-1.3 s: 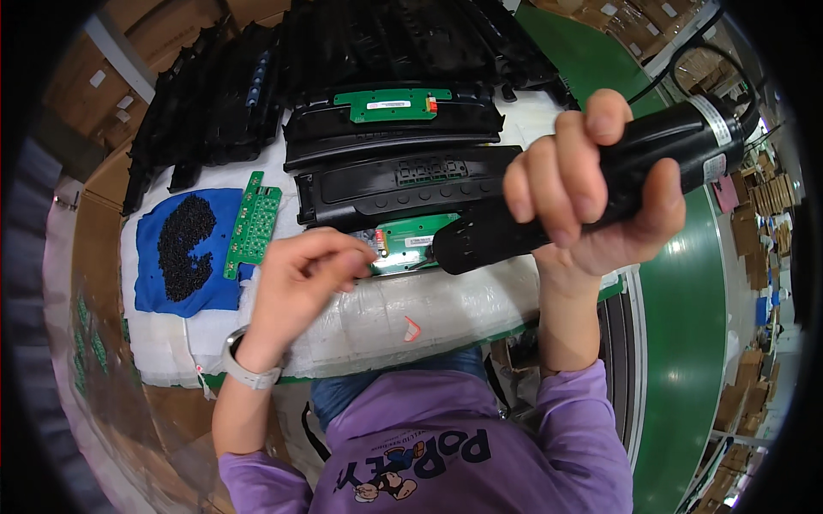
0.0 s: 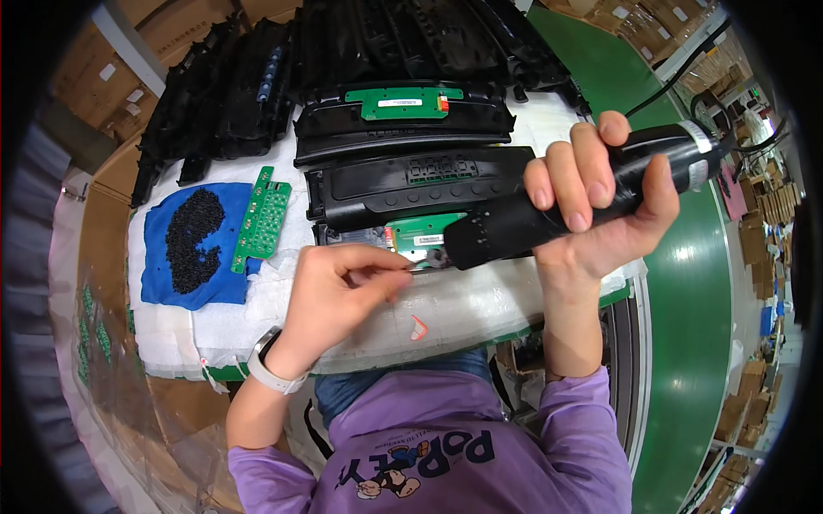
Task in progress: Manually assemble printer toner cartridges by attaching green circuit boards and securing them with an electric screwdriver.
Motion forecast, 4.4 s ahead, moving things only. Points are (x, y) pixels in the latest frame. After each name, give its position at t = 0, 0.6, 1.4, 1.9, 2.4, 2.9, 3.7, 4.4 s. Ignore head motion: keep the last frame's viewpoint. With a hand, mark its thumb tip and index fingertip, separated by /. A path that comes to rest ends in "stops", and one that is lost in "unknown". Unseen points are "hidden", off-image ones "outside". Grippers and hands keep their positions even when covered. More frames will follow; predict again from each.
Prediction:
black electric screwdriver: (592, 193) (609, 210) (599, 207) (580, 212) (516, 172) (447, 212) (429, 209) (538, 182)
left hand: (397, 277)/(402, 267) (366, 243)/(377, 230) (388, 249)/(398, 237) (396, 272)/(405, 255) (352, 235)/(362, 218) (347, 229)/(351, 222) (354, 231)/(358, 228) (362, 246)/(366, 246)
right hand: (667, 154)/(622, 114) (552, 250)/(542, 199) (660, 236)/(594, 163) (671, 198)/(614, 147) (577, 118)/(504, 97) (349, 264)/(353, 205) (371, 271)/(367, 205) (648, 135)/(580, 92)

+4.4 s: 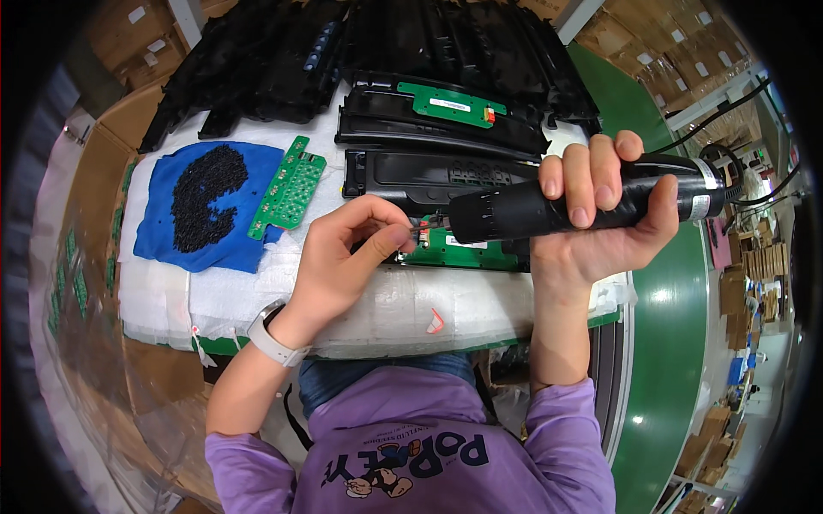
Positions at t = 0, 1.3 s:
black electric screwdriver: (592, 200) (655, 230)
left hand: (405, 231)/(407, 231) (424, 279)/(428, 249)
right hand: (679, 181)/(642, 139) (649, 232)/(623, 198)

